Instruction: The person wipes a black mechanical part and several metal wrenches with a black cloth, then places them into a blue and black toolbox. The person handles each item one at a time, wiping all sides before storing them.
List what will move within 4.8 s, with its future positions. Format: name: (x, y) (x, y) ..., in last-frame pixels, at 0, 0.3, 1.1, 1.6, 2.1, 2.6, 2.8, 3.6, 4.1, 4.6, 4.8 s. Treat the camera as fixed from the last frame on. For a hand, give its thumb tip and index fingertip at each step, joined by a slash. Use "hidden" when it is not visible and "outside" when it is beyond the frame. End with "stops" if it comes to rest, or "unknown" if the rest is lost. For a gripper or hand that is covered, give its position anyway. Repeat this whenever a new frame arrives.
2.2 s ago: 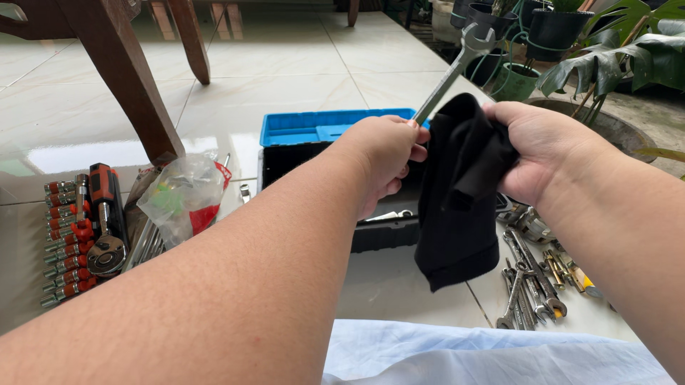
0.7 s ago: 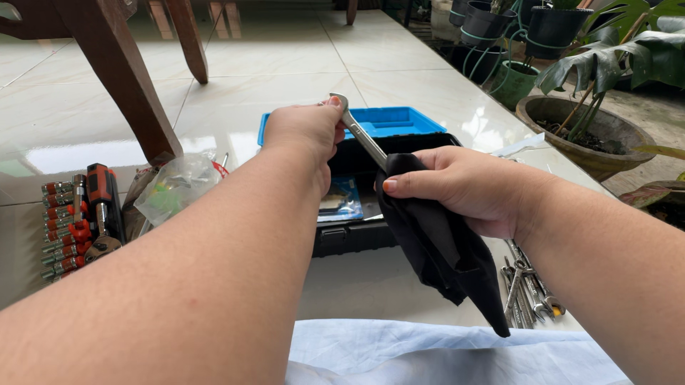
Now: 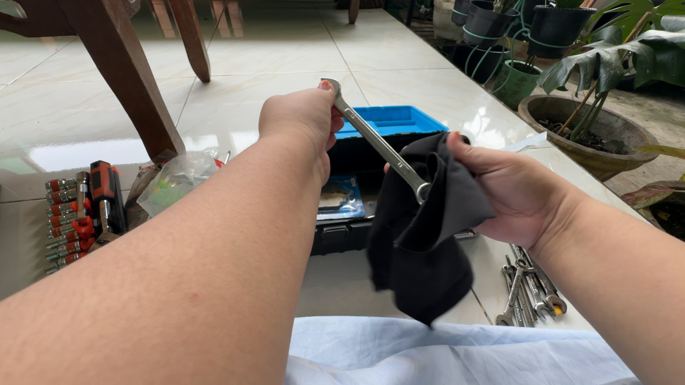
silver combination wrench: (378, 141) (385, 150) (384, 143) (379, 162) (385, 145) (382, 155) (398, 146) (398, 153) (346, 142) (360, 116) (353, 114)
black cloth: (425, 225) (434, 192) (400, 217) (442, 200) (412, 224) (411, 237) (412, 215) (433, 228) (415, 234) (397, 220) (398, 204)
left hand: (328, 88)/(345, 109) (339, 93)/(353, 112) (342, 85)/(356, 102) (340, 81)/(364, 107) (341, 95)/(362, 112) (333, 99)/(352, 110) (362, 102)/(379, 120) (376, 104)/(389, 119) (282, 99)/(307, 92) (348, 110)/(367, 102) (335, 108)/(356, 98)
right hand: (446, 137)/(410, 157) (471, 122)/(429, 139) (416, 141)/(392, 163) (488, 137)/(459, 134) (401, 157)/(384, 173) (401, 171)/(390, 187) (401, 154)/(388, 169) (401, 148)/(393, 174) (392, 171)/(383, 189) (406, 143)/(395, 147) (411, 130)/(397, 138)

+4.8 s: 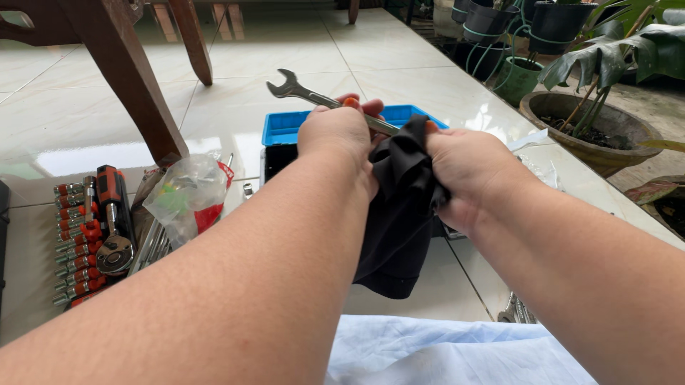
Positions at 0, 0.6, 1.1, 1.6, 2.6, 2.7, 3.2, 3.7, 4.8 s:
silver combination wrench: (356, 113) (369, 125) (419, 144) (408, 142) (406, 140) (405, 140) (423, 148) (429, 106) (379, 141)
black cloth: (401, 203) (404, 214) (440, 178) (447, 189) (452, 188) (456, 192) (431, 186) (469, 172) (413, 221)
left hand: (339, 107)/(360, 98) (350, 116)/(369, 112) (397, 158)/(425, 162) (404, 144)/(385, 172) (387, 110)/(380, 143) (388, 121)/(380, 139) (406, 140)/(423, 143) (392, 118)/(401, 104) (339, 86)/(364, 102)
right hand: (414, 129)/(400, 137) (425, 153)/(412, 148) (465, 97)/(445, 109) (477, 126)/(462, 115) (479, 117)/(462, 119) (481, 119)/(468, 125) (477, 113)/(471, 123) (542, 85)/(514, 90) (381, 159)/(378, 184)

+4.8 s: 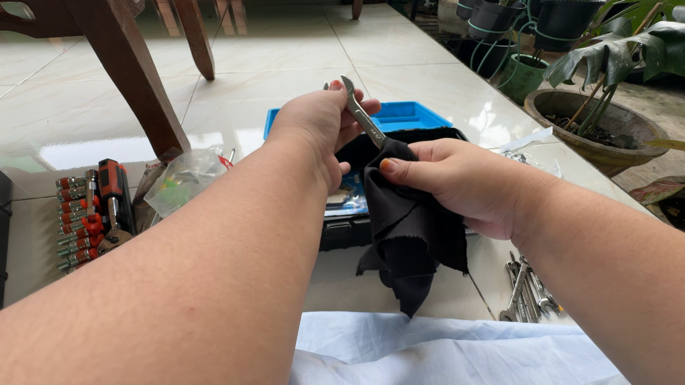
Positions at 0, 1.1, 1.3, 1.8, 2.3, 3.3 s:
silver combination wrench: (378, 139) (382, 137) (377, 129) (359, 148) (362, 113) (330, 102)
black cloth: (412, 219) (419, 208) (416, 212) (406, 230) (410, 209) (409, 202)
left hand: (337, 83)/(363, 100) (333, 105)/(351, 105) (330, 95)/(354, 90) (296, 101)/(315, 103) (346, 95)/(374, 93) (337, 105)/(350, 92)
right hand: (379, 157)/(377, 182) (378, 159)/(404, 167) (375, 134)/(380, 170) (365, 174)/(383, 187) (398, 120)/(379, 138) (398, 123)/(378, 136)

